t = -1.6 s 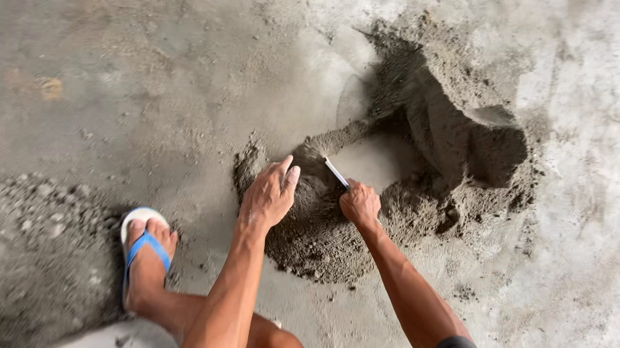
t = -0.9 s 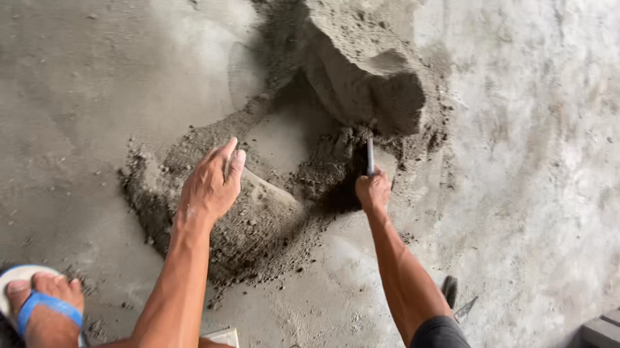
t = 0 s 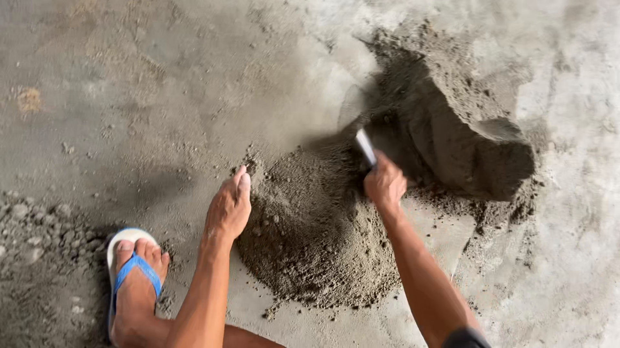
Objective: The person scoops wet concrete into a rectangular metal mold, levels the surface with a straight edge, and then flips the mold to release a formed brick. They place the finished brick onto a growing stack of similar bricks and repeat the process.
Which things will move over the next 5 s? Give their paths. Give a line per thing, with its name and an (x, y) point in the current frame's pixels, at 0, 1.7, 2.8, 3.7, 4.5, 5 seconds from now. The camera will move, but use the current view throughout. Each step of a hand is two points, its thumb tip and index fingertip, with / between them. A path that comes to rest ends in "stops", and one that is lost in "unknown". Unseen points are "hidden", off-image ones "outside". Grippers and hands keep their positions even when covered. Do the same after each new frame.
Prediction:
flat metal scraper: (366, 148) (363, 295) outside outside outside outside
left hand: (246, 178)/(245, 172) (382, 294)/(361, 269) outside outside outside outside
right hand: (380, 176)/(369, 159) (355, 305)/(362, 301) outside outside outside outside

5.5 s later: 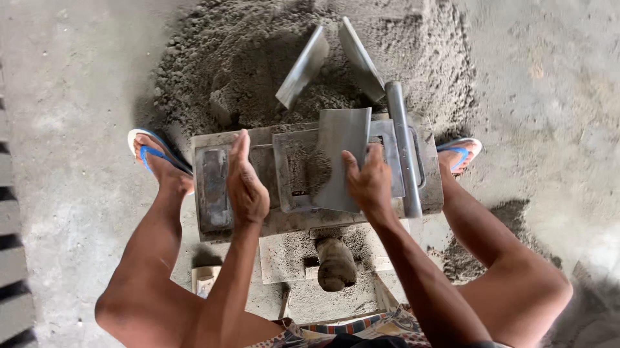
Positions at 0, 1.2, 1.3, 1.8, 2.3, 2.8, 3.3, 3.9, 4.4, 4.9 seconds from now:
flat metal scraper: (343, 158) (429, 133) (430, 133) (422, 137) (361, 160) (353, 173) outside outside (449, 96) (442, 84)
left hand: (246, 167)/(249, 137) (313, 159)/(314, 135) (313, 158)/(314, 135) (310, 157)/(312, 133) (278, 161)/(285, 131) (253, 165)/(262, 131) (500, 146)/(509, 139) (602, 181)/(610, 165) (460, 74)/(466, 62) (462, 61)/(462, 50)
right hand: (341, 156)/(360, 155) (430, 136)/(446, 130) (428, 135)/(444, 130) (415, 144)/(427, 129) (368, 164)/(393, 156) (352, 176)/(377, 155) outside outside (439, 111)/(457, 98) (435, 102)/(443, 103)

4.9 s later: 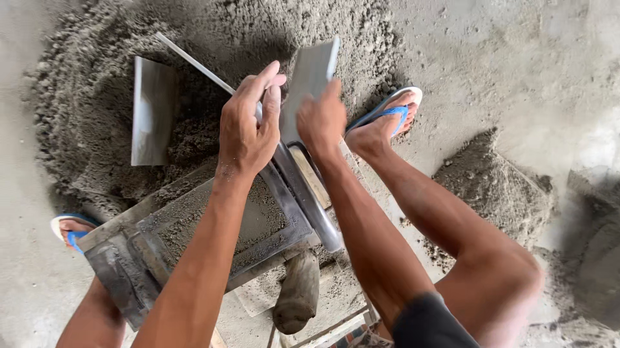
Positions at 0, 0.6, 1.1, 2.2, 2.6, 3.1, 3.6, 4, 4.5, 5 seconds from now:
flat metal scraper: (310, 87) (579, 208) (559, 266) hidden hidden (504, 251) (504, 251) hidden hidden hidden
steel pipe: (305, 198) (305, 198) (305, 198) (305, 198) (305, 198) (295, 178) (299, 190) (306, 240) (224, 308) (192, 304)
metal press lid with grip: (121, 280) hidden hidden (119, 278) (127, 284) (232, 225) (231, 220) (221, 220) (221, 236) (223, 238)
left hand: (277, 92)/(280, 67) (555, 202)/(550, 184) (497, 188)/(497, 167) (120, 286)/(94, 305) (112, 300)/(82, 305) (247, 258)/(219, 231) (252, 250)/(223, 223) (255, 258)/(216, 223) (216, 292)/(173, 244) (220, 295)/(174, 247)
right hand: (315, 106)/(327, 103) (571, 232)/(608, 199) (563, 188)/(558, 198) (192, 272)/(205, 269) (325, 204)/(332, 199) (323, 203)/(328, 206) (334, 219)/(336, 205) (292, 252)/(301, 212) (184, 290)/(208, 292) (166, 310)/(183, 298)

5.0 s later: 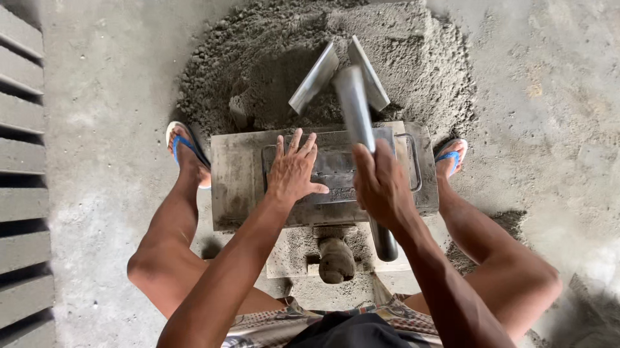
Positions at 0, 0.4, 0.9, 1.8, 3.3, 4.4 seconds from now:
steel pipe: (367, 162) (364, 178) (359, 200) (363, 201) (417, 156) (417, 156)
rectangular metal mold with handles: (334, 169) (334, 169) (334, 169) (334, 169) (328, 132) (342, 259)
metal press lid with grip: (332, 169) (331, 167) (334, 167) (334, 162) (328, 127) (352, 313)
left hand: (329, 197)/(314, 152) (326, 200)/(314, 153) (331, 195)/(315, 150) (333, 195)/(315, 149) (270, 95)/(264, 110) (290, 241)/(292, 247)
right hand: (357, 156)/(354, 162) (356, 164)/(353, 180) (348, 176)/(347, 198) (357, 180)/(350, 202) (395, 104)/(388, 107) (401, 248)/(401, 257)

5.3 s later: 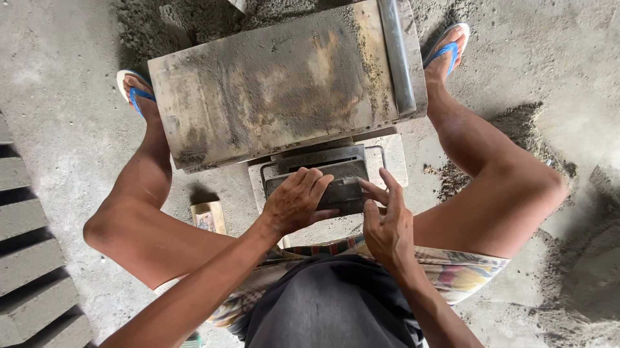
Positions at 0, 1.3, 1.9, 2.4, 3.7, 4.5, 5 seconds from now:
metal press lid with grip: (318, 189) (190, 105) stops
freshly molded concrete brick: (324, 183) (324, 183) (325, 189) outside hidden outside outside
left hand: (341, 215)/(330, 180) (218, 129)/(223, 133) (253, 167)/(272, 179) outside unknown
right hand: (372, 209)/(382, 171) (334, 81)/(326, 76) (367, 147)/(353, 163) outside unknown

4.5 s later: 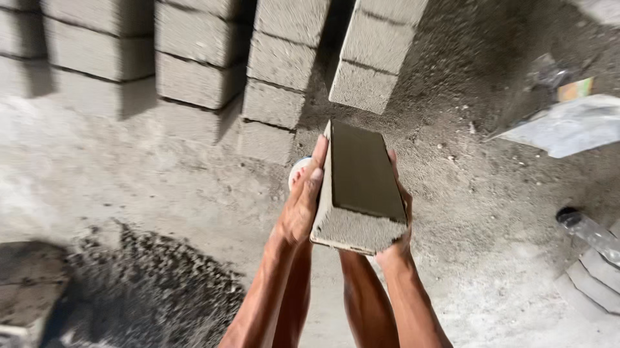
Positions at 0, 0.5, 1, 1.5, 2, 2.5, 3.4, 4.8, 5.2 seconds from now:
freshly molded concrete brick: (360, 184) (351, 134) (345, 131) (335, 123) (335, 123) (335, 123) hidden hidden hidden
dark rectangular base plate: (341, 247) (344, 175) (341, 170) (342, 165) (341, 222) hidden hidden outside outside
left hand: (317, 182)/(325, 150) (319, 198)/(315, 206) (315, 204)/(310, 232) (319, 156)/(311, 150) (305, 201)/(298, 183) outside unknown
right hand: (403, 192)/(393, 163) (387, 139)/(365, 141) (378, 130)/(359, 128) (362, 132)/(349, 126) (358, 206)/(350, 192) unknown

